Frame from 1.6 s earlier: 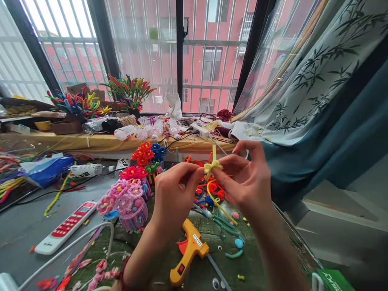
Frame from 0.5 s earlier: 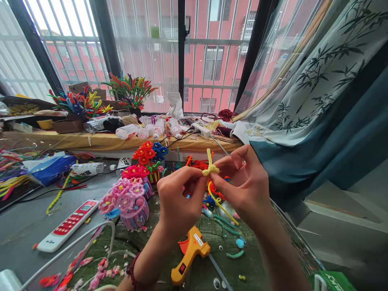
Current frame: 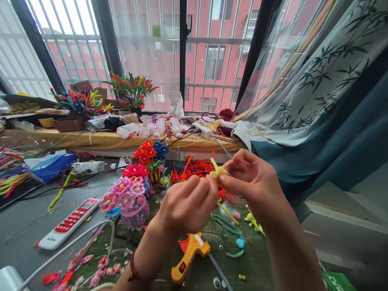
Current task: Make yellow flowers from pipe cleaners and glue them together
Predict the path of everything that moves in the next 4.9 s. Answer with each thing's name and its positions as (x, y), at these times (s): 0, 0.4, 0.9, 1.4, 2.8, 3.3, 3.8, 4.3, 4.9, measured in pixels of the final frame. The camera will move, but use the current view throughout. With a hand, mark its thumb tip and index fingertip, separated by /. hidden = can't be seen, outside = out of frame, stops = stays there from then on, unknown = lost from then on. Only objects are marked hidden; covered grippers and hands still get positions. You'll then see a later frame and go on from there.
yellow pipe cleaner flower: (218, 172) (216, 165) (214, 167) (215, 167) (208, 174) (210, 171) (207, 168) (207, 166) (204, 169)
left hand: (213, 188)/(221, 192) (216, 172)/(210, 178) (217, 173)/(210, 178) (208, 175)/(212, 182) (219, 188)/(214, 183) (222, 186)/(217, 185) (212, 177)/(207, 181) (211, 177)/(207, 177) (204, 175)/(201, 178)
right hand: (217, 179)/(242, 174) (218, 171)/(238, 181) (217, 172)/(234, 183) (215, 173)/(232, 172) (207, 177)/(207, 178) (208, 176)/(210, 175) (209, 175)/(211, 172) (207, 175)/(210, 169) (201, 179)/(205, 171)

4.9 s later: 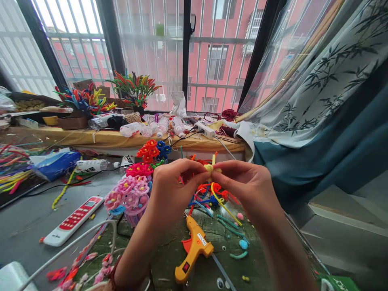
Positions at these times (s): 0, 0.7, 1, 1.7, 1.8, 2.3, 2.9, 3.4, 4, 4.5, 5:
yellow pipe cleaner flower: (210, 168) (216, 168) (212, 168) (213, 170) (213, 170) (217, 169) (218, 172) (218, 173) (221, 176) (224, 177) (228, 181)
left hand: (209, 174)/(207, 178) (213, 174)/(211, 177) (218, 177)/(212, 178) (215, 177)/(211, 179) (214, 176)/(214, 180) (213, 176)/(214, 178) (214, 180)/(219, 181) (212, 180)/(221, 179) (216, 180)/(221, 183) (220, 185)/(227, 185) (217, 187)/(230, 194)
right hand: (207, 178)/(211, 170) (209, 180)/(218, 170) (209, 178)/(212, 169) (209, 181)/(219, 178) (210, 182)/(220, 179) (214, 177)/(223, 177) (217, 178)/(226, 178) (214, 183)/(227, 180) (218, 180)/(231, 182) (220, 189)/(235, 183) (224, 192)/(237, 187)

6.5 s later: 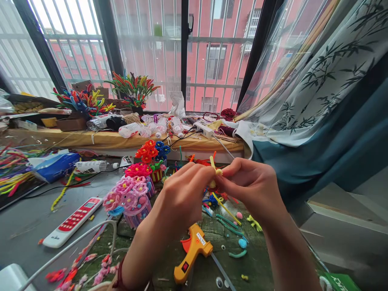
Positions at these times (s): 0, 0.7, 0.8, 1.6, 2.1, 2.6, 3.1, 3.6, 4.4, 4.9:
yellow pipe cleaner flower: (216, 174) (215, 174) (215, 176) (211, 174) (211, 173) (213, 173) (217, 172) (215, 172) (208, 175) (207, 176)
left hand: (209, 179)/(216, 185) (220, 176)/(214, 185) (220, 178)/(213, 184) (215, 176)/(208, 183) (215, 176)/(209, 183) (211, 181)/(214, 181) (213, 181)/(217, 180) (211, 182)/(216, 179) (217, 183)/(207, 187) (212, 184)/(207, 188)
right hand: (209, 188)/(226, 182) (209, 187)/(219, 180) (209, 187)/(218, 180) (209, 183)/(213, 181) (204, 184)/(209, 188) (209, 184)/(213, 187) (214, 182)/(217, 188) (211, 186)/(216, 189) (211, 185)/(212, 194) (209, 186)/(209, 195)

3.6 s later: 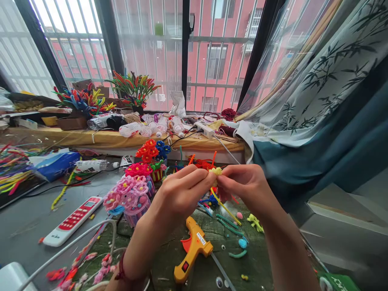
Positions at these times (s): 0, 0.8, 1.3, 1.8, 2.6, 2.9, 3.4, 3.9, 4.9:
yellow pipe cleaner flower: (216, 172) (209, 175) (208, 176) (217, 177) (209, 175) (209, 178) (217, 178) (216, 179) (216, 183)
left hand: (212, 182)/(217, 179) (218, 183)/(208, 187) (213, 184)/(208, 188) (208, 184)/(213, 196) (214, 181)/(208, 185) (216, 183)/(209, 187) (209, 183)/(208, 188) (211, 179)/(208, 184) (218, 182)/(216, 191)
right hand: (212, 185)/(217, 189) (212, 185)/(213, 194) (210, 186)/(210, 195) (213, 186)/(218, 195) (213, 182)/(210, 192) (214, 185)/(211, 195) (213, 188)/(217, 194) (212, 183)/(218, 194) (216, 194)/(224, 205)

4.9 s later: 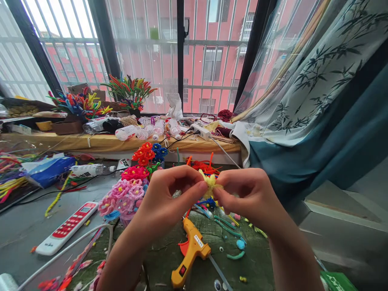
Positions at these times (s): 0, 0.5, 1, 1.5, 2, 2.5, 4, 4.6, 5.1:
yellow pipe cleaner flower: (210, 185) (210, 190) (214, 189) (213, 189) (207, 175) (217, 175) (216, 176) (212, 180) (211, 173)
left hand: (211, 184)/(209, 193) (216, 188)/(213, 197) (218, 183)/(212, 197) (214, 181)/(213, 198) (206, 177)/(206, 185) (203, 178)/(204, 183) (207, 182)/(213, 188) (208, 186)/(214, 195) (205, 178)/(205, 184)
right hand: (210, 196)/(218, 206) (209, 199)/(218, 206) (212, 194)/(221, 206) (211, 191)/(219, 202) (210, 176)/(207, 167) (211, 177)/(211, 177) (214, 175)/(214, 183) (215, 180)/(209, 189) (216, 173)/(212, 181)

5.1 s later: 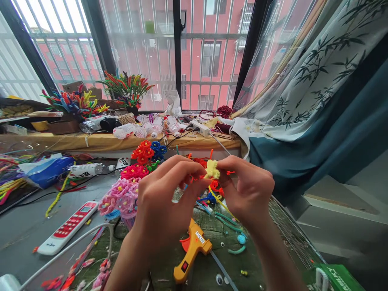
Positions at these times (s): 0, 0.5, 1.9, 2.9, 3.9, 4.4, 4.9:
yellow pipe cleaner flower: (212, 171) (203, 168) (198, 163) (204, 165) (208, 172) (200, 164) (200, 169)
left hand: (205, 176)/(206, 182) (198, 174)/(202, 181) (197, 168)/(197, 170) (197, 174)/(203, 176) (200, 174)/(207, 183) (195, 168)/(195, 175) (191, 173)/(197, 183)
right hand: (216, 171)/(213, 178) (202, 174)/(200, 177) (205, 167)/(198, 171) (212, 169)/(203, 173) (219, 173)/(208, 183) (204, 170)/(198, 174) (201, 174)/(198, 183)

